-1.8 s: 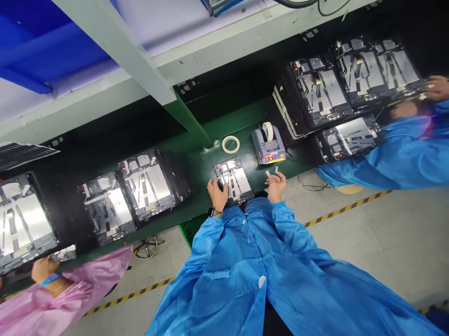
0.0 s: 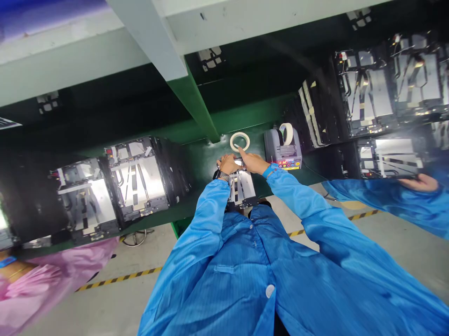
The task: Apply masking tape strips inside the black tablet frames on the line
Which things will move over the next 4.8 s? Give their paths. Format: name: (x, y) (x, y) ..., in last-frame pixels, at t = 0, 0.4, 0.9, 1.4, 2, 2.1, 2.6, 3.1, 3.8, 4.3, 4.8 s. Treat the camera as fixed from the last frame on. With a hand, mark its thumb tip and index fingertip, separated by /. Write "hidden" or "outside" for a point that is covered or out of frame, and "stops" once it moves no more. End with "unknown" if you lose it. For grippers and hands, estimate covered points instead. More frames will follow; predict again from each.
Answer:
masking tape strip: (236, 147) (252, 139) (237, 160) (216, 158) (213, 161) (215, 160) (222, 177) (223, 177) (224, 175) (226, 175) hidden
left hand: (245, 167)/(236, 159) (245, 168)/(236, 160) (220, 162)/(218, 157) (222, 174)/(218, 168) (223, 174)/(219, 169) (223, 174)/(219, 169) (223, 173)/(218, 169) (222, 174)/(219, 169) (223, 174)/(224, 170) (223, 173)/(224, 170) (224, 183)/(217, 175)
right hand: (245, 168)/(238, 148) (247, 163)/(252, 140) (235, 177)/(236, 161) (228, 171)/(218, 159) (228, 172)/(215, 161) (228, 173)/(216, 161) (228, 182)/(225, 174) (230, 179)/(226, 173) (233, 173)/(228, 173) (232, 182)/(224, 174) (252, 190)/(255, 182)

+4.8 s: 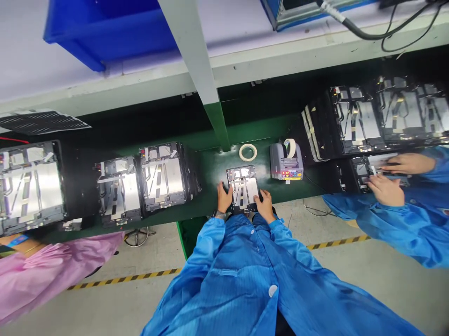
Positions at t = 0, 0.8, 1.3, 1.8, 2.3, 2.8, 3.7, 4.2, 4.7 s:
black tablet frame with silver plate: (243, 189) (158, 178) stops
masking tape strip: hidden hidden (289, 181) (287, 182) (285, 184) (268, 190) (249, 171) (245, 171) (245, 171)
masking tape strip: hidden hidden hidden hidden (293, 183) (276, 185) (250, 156) (247, 160) (247, 160)
left hand: (231, 187)/(226, 180) (141, 184)/(139, 182) (236, 203)/(236, 201) (233, 196)/(230, 194) (235, 199)/(231, 194) (258, 177)/(245, 165) (249, 175)/(243, 166) stops
right hand: (257, 195)/(260, 188) (177, 197)/(177, 178) (289, 190)/(288, 192) (289, 181)/(289, 182) (286, 181)/(291, 184) (268, 193)/(275, 188) (255, 172)/(252, 157) (255, 175)/(247, 162) (254, 175)/(248, 161)

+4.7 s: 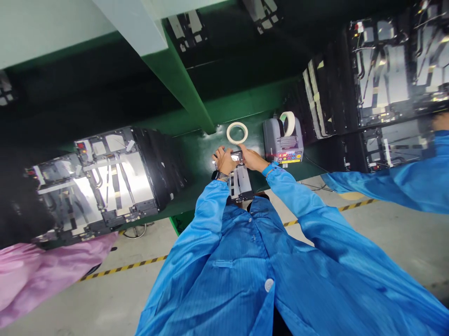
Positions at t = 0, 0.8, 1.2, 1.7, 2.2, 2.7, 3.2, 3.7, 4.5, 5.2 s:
masking tape strip: (236, 144) (238, 140) (243, 133) (246, 153) (220, 158) (213, 158) (213, 159) (217, 172) stops
left hand: (241, 161)/(233, 152) (242, 161)/(234, 153) (240, 162)/(233, 153) (235, 158)/(230, 149) (216, 172)/(213, 165) (218, 171)/(215, 165) (219, 170)/(215, 166) (219, 169)/(214, 167) (218, 169)/(215, 166) (218, 170)/(220, 165)
right hand: (246, 161)/(238, 145) (245, 161)/(240, 142) (244, 158)/(246, 135) (245, 166)/(249, 150) (227, 169)/(219, 157) (222, 165)/(213, 158) (224, 166)/(213, 157) (222, 178)/(220, 170) (225, 170)/(220, 168) (227, 168)/(222, 167)

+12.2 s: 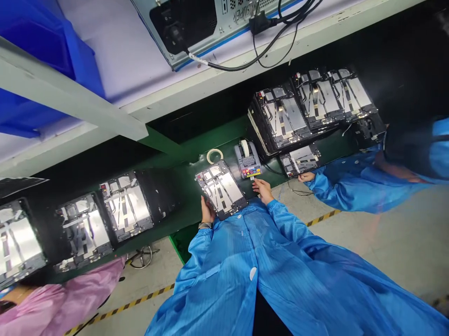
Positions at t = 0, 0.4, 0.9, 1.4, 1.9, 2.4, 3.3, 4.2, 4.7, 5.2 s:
masking tape strip: (252, 178) (253, 182) (256, 184) (235, 156) (224, 163) (217, 169) (216, 168) (216, 170) hidden hidden
masking tape strip: hidden (259, 179) (264, 179) (235, 147) (229, 144) (211, 147) (210, 153) (222, 143) (188, 171) (185, 177)
right hand: (254, 180)/(256, 182) (255, 179)/(258, 181) (258, 184)/(263, 181) (234, 161)/(237, 149) (228, 163)/(229, 147) (221, 169)/(213, 148) (226, 168)/(212, 154) (224, 166)/(224, 144) (207, 182)/(193, 173) (204, 179)/(190, 176)

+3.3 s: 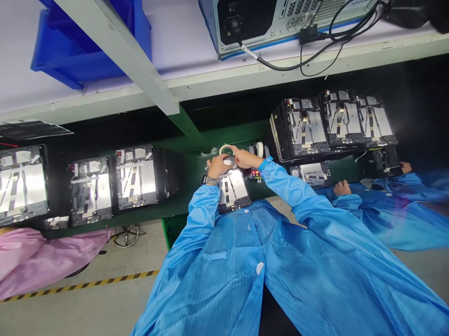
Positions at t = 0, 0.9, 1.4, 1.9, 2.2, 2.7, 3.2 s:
masking tape strip: (227, 146) (240, 139) (203, 157) (198, 163) (202, 158) (211, 176) (211, 175)
left hand: (233, 166)/(229, 157) (230, 163)/(224, 153) (212, 177)/(205, 167) (212, 175)/(209, 168) (213, 173)/(210, 168) (212, 174)/(205, 163) (212, 175)/(210, 167)
right hand: (238, 164)/(228, 148) (237, 161)/(242, 141) (217, 172)/(207, 160) (215, 169)/(202, 163) (217, 169)/(206, 160) (219, 179)/(213, 175) (220, 173)/(214, 173)

